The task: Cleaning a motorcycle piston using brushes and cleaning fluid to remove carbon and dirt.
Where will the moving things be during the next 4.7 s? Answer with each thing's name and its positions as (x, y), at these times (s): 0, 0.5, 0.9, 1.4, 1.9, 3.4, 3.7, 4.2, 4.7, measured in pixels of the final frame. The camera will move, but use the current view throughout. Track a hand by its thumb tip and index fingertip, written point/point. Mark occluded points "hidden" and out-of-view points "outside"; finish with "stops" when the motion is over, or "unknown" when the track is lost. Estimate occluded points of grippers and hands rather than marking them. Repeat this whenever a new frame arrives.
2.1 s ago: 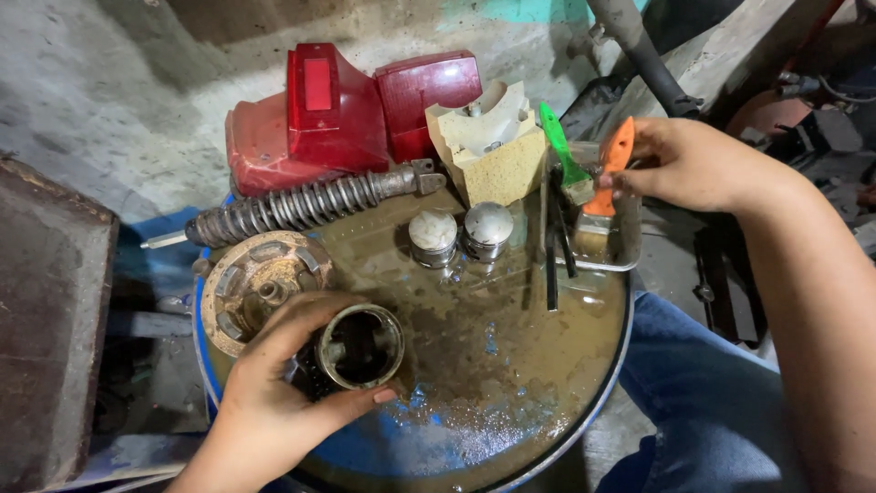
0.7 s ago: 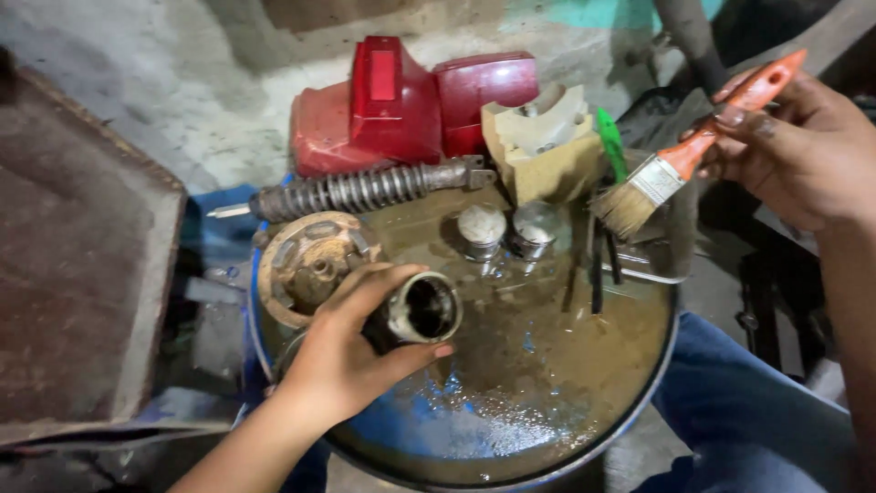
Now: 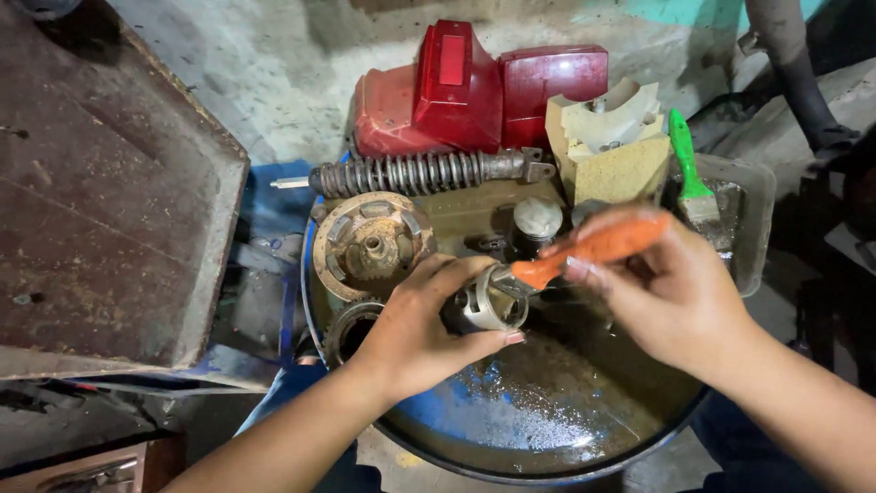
metal piston: (486, 299) (470, 298) (472, 299) (477, 295) (470, 280) (480, 300) (479, 298) (480, 292) (477, 284)
orange-handled paintbrush: (568, 259) (575, 305) (554, 336) (565, 258) (563, 247) (588, 322) (574, 330) (594, 335) (581, 332)
left hand: (514, 343)/(496, 263) (497, 343)/(488, 267) (497, 341)/(492, 264) (505, 333)/(494, 258) (503, 318)/(481, 241) (499, 350)/(501, 267) (500, 349)/(500, 263) (496, 334)/(492, 258) (489, 321)/(485, 251)
right hand: (573, 271)/(578, 253) (593, 324)/(574, 304) (576, 368)/(559, 352) (588, 242)/(586, 231) (597, 245)/(603, 222) (620, 346)/(586, 329) (590, 374)/(578, 348) (607, 372)/(591, 349) (592, 367)/(585, 337)

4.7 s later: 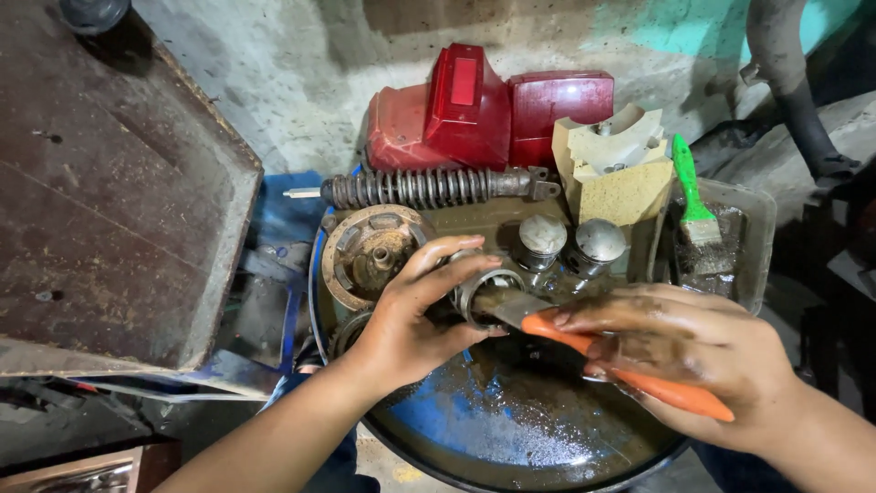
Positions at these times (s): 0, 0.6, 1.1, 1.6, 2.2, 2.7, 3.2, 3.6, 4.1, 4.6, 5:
metal piston: (487, 296) (483, 293) (491, 302) (496, 297) (493, 288) (492, 285) (492, 283) (496, 283) stops
orange-handled paintbrush: (589, 345) (680, 296) (617, 302) (572, 288) (567, 282) (567, 282) (565, 285) (572, 278) (567, 293) (565, 300) (568, 293)
left hand: (497, 333)/(496, 263) (493, 320)/(489, 265) (513, 338)/(496, 268) (513, 327)/(497, 260) (521, 322)/(495, 255) (515, 316)/(496, 253) (521, 314)/(500, 249) (520, 318)/(498, 249) (521, 319)/(508, 249) (510, 319)/(507, 249) (517, 317)/(508, 246)
right hand: (599, 380)/(593, 351) (699, 306)/(710, 289) (614, 305)/(636, 287) (573, 297)/(572, 276) (574, 284)/(573, 274) (567, 288)/(559, 282) (557, 293)/(552, 290) (565, 281)/(559, 287) (560, 302)/(554, 292) (558, 307)/(558, 291) (559, 299)/(551, 292)

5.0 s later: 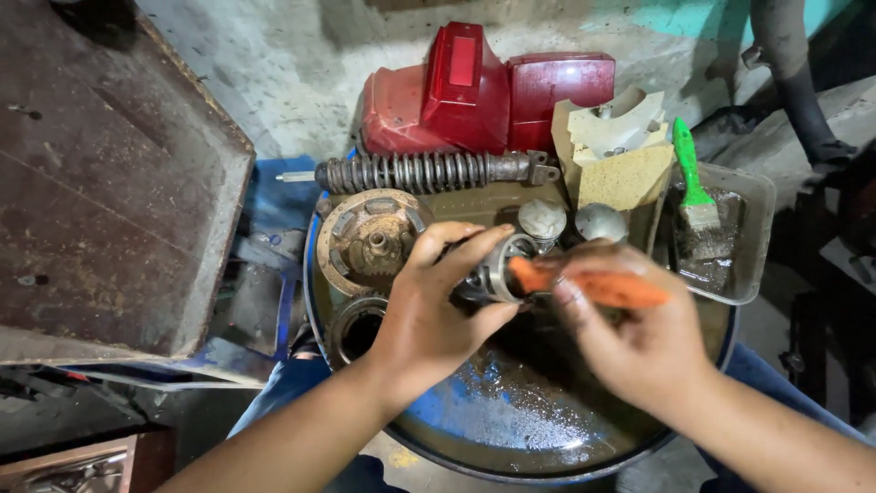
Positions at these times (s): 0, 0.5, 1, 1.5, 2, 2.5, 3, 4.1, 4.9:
metal piston: (500, 270) (491, 269) (494, 272) (492, 267) (492, 265) (498, 271) (487, 267) (499, 284) (505, 288)
orange-handled paintbrush: (568, 281) (562, 272) (570, 268) (579, 260) (580, 246) (579, 261) (603, 242) (715, 232) (591, 284)
left hand: (516, 306)/(507, 233) (513, 305)/(504, 233) (520, 312)/(501, 232) (517, 307)/(500, 229) (515, 305)/(498, 227) (524, 312)/(509, 233) (512, 308)/(497, 227) (506, 324)/(500, 249) (518, 320)/(524, 257)
right hand: (559, 287)/(551, 280) (562, 276)/(557, 263) (571, 272)/(565, 260) (584, 258)/(578, 252) (594, 247)/(589, 236) (579, 266)/(574, 254) (619, 239)/(611, 233) (801, 232)/(779, 203) (586, 294)/(583, 279)

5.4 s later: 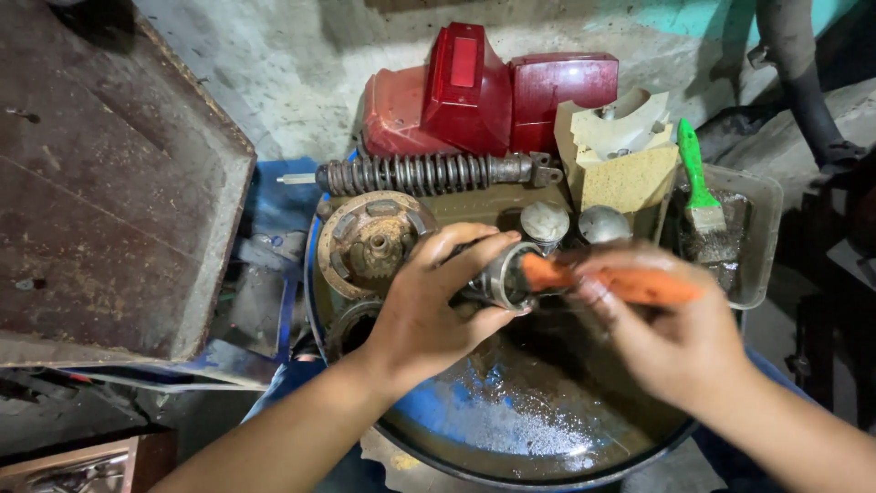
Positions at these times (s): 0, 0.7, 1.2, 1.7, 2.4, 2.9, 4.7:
metal piston: (504, 277) (505, 285) (505, 281) (503, 276) (506, 282) (504, 276) (497, 308)
orange-handled paintbrush: (589, 279) (588, 278) (596, 280) (594, 278) (592, 284) (592, 296) (781, 216)
left hand: (521, 309)/(513, 241) (526, 321)/(521, 250) (523, 318)/(517, 246) (520, 316)/(512, 241) (524, 319)/(520, 250) (525, 311)/(513, 240) (494, 333)/(501, 282)
right hand: (582, 292)/(572, 274) (582, 284)/(571, 270) (593, 282)/(586, 276) (592, 289)/(585, 273) (585, 290)/(580, 278) (581, 311)/(576, 294) (778, 194)/(801, 189)

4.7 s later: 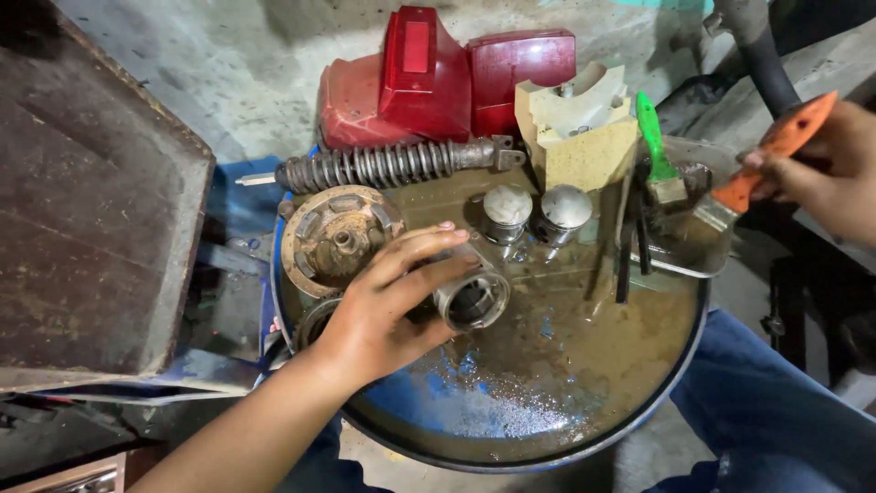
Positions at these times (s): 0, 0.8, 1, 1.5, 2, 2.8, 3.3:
metal piston: (468, 289) (458, 264) (444, 244) (432, 223) (430, 214) (428, 220) (440, 222)
orange-handled paintbrush: (750, 178) (713, 193) (710, 192) (707, 192) (704, 192) (701, 192) (693, 192)
left hand: (467, 315)/(470, 263) (469, 291)/(461, 229) (445, 273)/(447, 216) (418, 251)/(449, 208) (418, 223)/(450, 200) (420, 244)/(451, 202) (431, 226)/(460, 209)
right hand: (746, 156)/(768, 150) (714, 162)/(738, 134) (709, 163)/(733, 134) (710, 165)/(732, 135) (713, 165)/(740, 123) (712, 167)/(737, 119) (703, 166)/(727, 118)

